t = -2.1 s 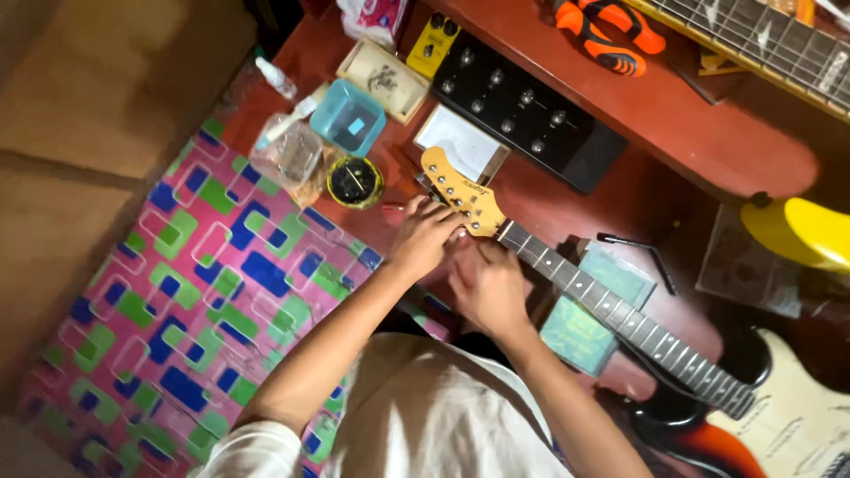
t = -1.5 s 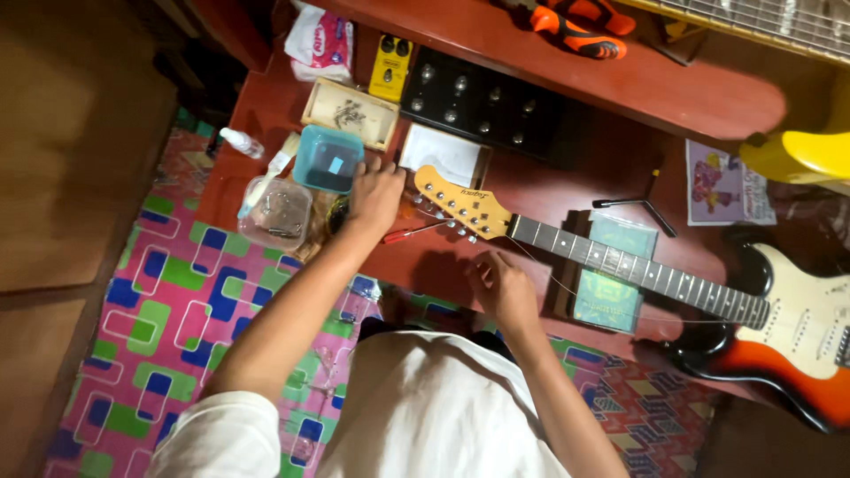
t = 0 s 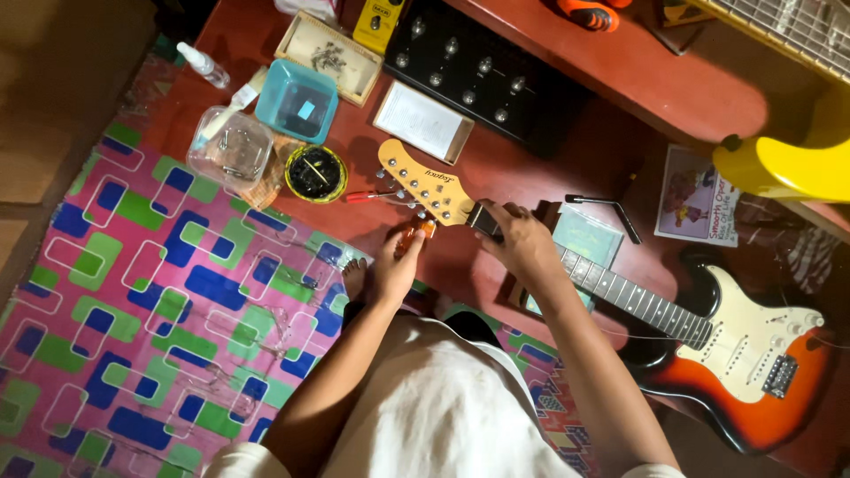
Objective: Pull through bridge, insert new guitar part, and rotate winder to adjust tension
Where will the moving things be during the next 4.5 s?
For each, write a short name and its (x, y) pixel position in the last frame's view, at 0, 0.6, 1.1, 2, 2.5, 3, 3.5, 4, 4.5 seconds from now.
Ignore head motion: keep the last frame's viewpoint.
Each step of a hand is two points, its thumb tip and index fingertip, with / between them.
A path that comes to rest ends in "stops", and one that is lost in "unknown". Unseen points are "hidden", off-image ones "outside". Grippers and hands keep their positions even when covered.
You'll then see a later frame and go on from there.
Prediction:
orange string winder: (414, 235) (420, 231) (415, 228) (418, 230) (425, 233) (427, 235) (429, 234) (424, 237) (413, 284)
thick metal guitar string: (604, 319) (616, 326) (624, 337) (623, 315) (622, 318) (628, 321) (629, 324) (623, 323) (612, 307)
left hand: (420, 234)/(411, 232) (415, 245)/(405, 232) (415, 238)/(413, 236) (412, 239)/(406, 243) (429, 252)/(428, 253) (429, 245)/(436, 253) (433, 253)/(432, 254) (422, 256)/(419, 257) (418, 301)/(415, 303)
right hand: (482, 243)/(481, 206) (483, 250)/(477, 209) (488, 257)/(483, 207) (493, 237)/(483, 237) (489, 242)/(475, 231) (491, 243)/(477, 232) (493, 244)/(475, 230) (486, 245)/(476, 220) (479, 242)/(485, 219)

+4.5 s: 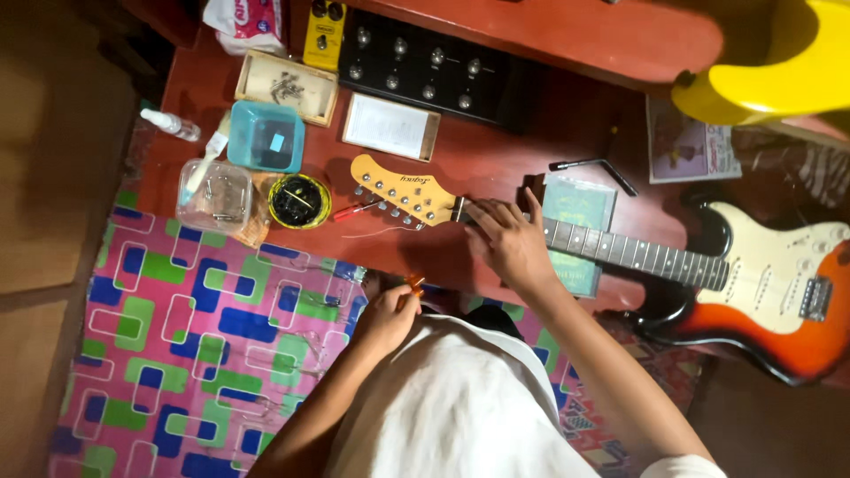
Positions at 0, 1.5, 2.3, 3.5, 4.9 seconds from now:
orange string winder: (413, 285) (400, 249) (408, 231) (412, 233) (392, 244)
left hand: (420, 300)/(421, 302) (415, 241)/(412, 240) (403, 240)/(403, 237) (411, 238)/(418, 246) (410, 252)/(389, 249)
right hand: (467, 231)/(467, 206) (466, 232)/(455, 225) stops

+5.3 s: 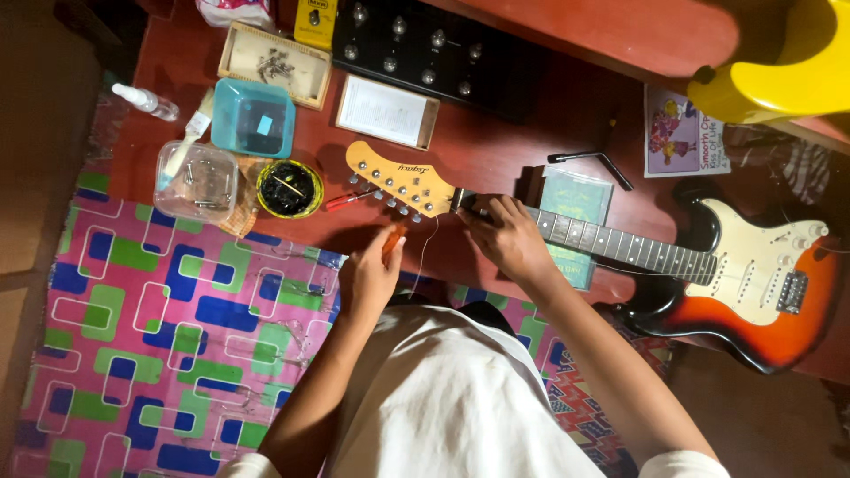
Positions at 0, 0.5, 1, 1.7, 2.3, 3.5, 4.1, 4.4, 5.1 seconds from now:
orange string winder: (393, 239) (396, 225) (414, 222) (382, 260) (468, 314) (574, 321) (626, 308) (671, 283) (681, 290)
thick metal guitar string: (611, 250) (609, 251) (610, 250) (610, 252) (613, 249) (599, 251) (591, 246) stops
left hand: (403, 243)/(387, 223) (410, 221)/(409, 224) (417, 245)/(418, 248) (386, 276)/(395, 279) (476, 317)/(466, 320) (585, 329)/(569, 328) (625, 313)/(614, 319) (652, 289)/(662, 284) (662, 288)/(677, 284)
right hand: (471, 224)/(461, 218) (471, 223)/(459, 216) (472, 224)/(461, 217) (472, 224)/(467, 197) (516, 259)/(525, 218) (699, 302)/(713, 286) (703, 306)/(721, 282) (719, 297)/(728, 288) (740, 300)/(736, 289)

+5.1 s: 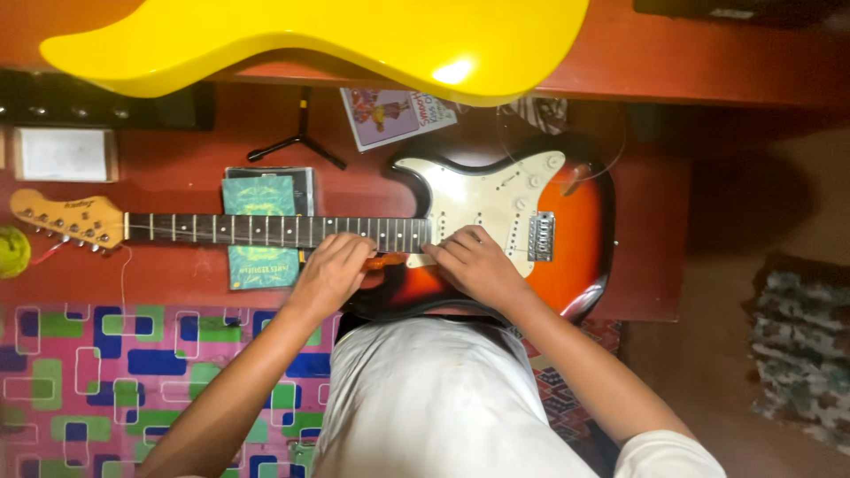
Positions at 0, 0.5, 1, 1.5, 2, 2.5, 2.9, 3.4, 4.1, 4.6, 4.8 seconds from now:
orange string winder: (384, 262) (383, 253) (447, 207) hidden hidden hidden hidden hidden hidden hidden hidden
coiled metal guitar string: (604, 169) (604, 169) (604, 169) (604, 169) (604, 168) (627, 223) (525, 252) (464, 128) (473, 298) (453, 346) (444, 328)
thick metal guitar string: (299, 239) (299, 239) (321, 239) stops
left hand: (365, 264)/(368, 257) (380, 264)/(372, 258) (460, 205)/(435, 224) (485, 132)/(462, 144) (466, 140)/(451, 142) (474, 136)/(457, 134) (473, 178)/(484, 173) (422, 166)/(440, 161) (385, 262)/(412, 265) (384, 306)/(406, 318) (386, 324)/(408, 338)
right hand: (435, 259)/(429, 248) (434, 264)/(428, 247) (489, 173)/(496, 165) (524, 173)/(527, 165) (533, 197)/(533, 193) (522, 251)/(522, 246) (466, 285)/(463, 277) (527, 124)/(531, 110) (523, 47)/(535, 49) (519, 103)/(520, 101) (476, 84)/(471, 82)

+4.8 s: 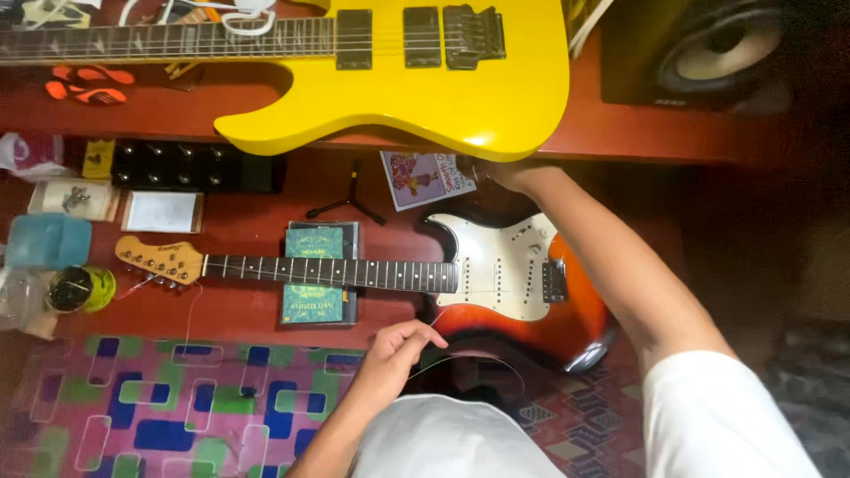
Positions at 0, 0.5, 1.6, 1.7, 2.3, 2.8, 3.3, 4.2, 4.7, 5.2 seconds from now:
coiled metal guitar string: (471, 353) (453, 313) (414, 363) (402, 372) (366, 408) (422, 455) outside (585, 305) (571, 277) (570, 294)
left hand: (426, 332)/(444, 346) (419, 344)/(433, 364) (400, 335)/(414, 347) (394, 341)/(407, 353) (312, 352)/(342, 365) (319, 432)/(341, 433) outside/(482, 468) (535, 298)/(536, 296) (552, 289)/(553, 289) (550, 288)/(551, 285)
right hand: (494, 152)/(491, 151) (517, 256)/(510, 260) (417, 357)/(412, 352) (401, 363)/(399, 364) (373, 436)/(363, 433) outside/(456, 476) outside (622, 320)/(619, 314) (605, 280)/(601, 278) (593, 295)/(591, 294)

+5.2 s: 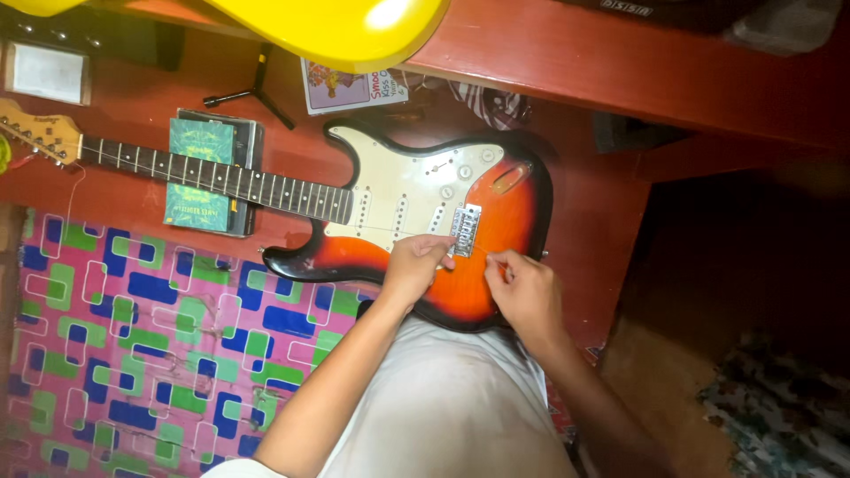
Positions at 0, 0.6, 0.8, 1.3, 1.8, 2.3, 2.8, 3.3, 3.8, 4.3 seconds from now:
coiled metal guitar string: (475, 256) (464, 255) (462, 254) (461, 252) (464, 252) (460, 245) (451, 242) (426, 240) (425, 239) (452, 239)
left hand: (445, 247)/(454, 243) (442, 245)/(453, 244) (435, 248)/(447, 242) (437, 241)/(437, 243) (442, 245)/(441, 236) (439, 246)/(438, 237) (423, 244)/(424, 237) (374, 225)/(371, 226) (384, 236)/(380, 211) (429, 242)/(432, 241)
right hand: (494, 265)/(493, 263) (481, 258)/(478, 252) (480, 256)/(475, 251) (477, 260)/(473, 256) (477, 258)/(476, 253) (472, 253)/(470, 252) (472, 253)/(472, 249) (473, 258)/(469, 249) (462, 248)/(459, 244) (471, 255)/(472, 237)

